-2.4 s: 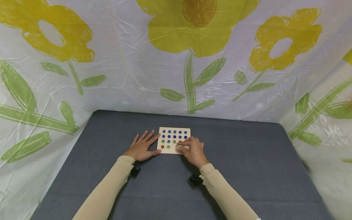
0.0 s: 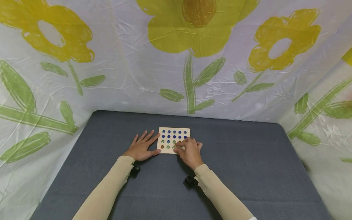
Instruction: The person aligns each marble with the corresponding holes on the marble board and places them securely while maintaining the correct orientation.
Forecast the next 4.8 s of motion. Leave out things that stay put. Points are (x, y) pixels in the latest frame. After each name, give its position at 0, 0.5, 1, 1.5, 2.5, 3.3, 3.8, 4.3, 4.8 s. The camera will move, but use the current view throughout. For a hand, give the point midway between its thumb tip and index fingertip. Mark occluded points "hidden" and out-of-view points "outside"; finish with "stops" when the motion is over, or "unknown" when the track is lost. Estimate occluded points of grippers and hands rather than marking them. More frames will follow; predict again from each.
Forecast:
amber glass marble: (192, 149) (192, 149) (192, 149) (192, 149) (192, 149) (192, 151) (191, 148) (183, 147) (180, 147)
right hand: (171, 147) (176, 145) (183, 145) (188, 147) (189, 150) (189, 151) (186, 149) (179, 147) (176, 147)

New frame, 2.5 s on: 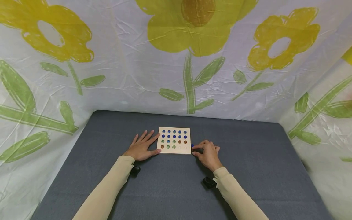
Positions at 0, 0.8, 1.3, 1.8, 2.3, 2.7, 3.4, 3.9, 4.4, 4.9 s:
amber glass marble: (192, 150) (192, 150) (191, 148) (183, 146) (180, 146) stops
right hand: (189, 150) (189, 151) (186, 148) (179, 147) (176, 147) (176, 147) (176, 147) (178, 146) (183, 144) (188, 145)

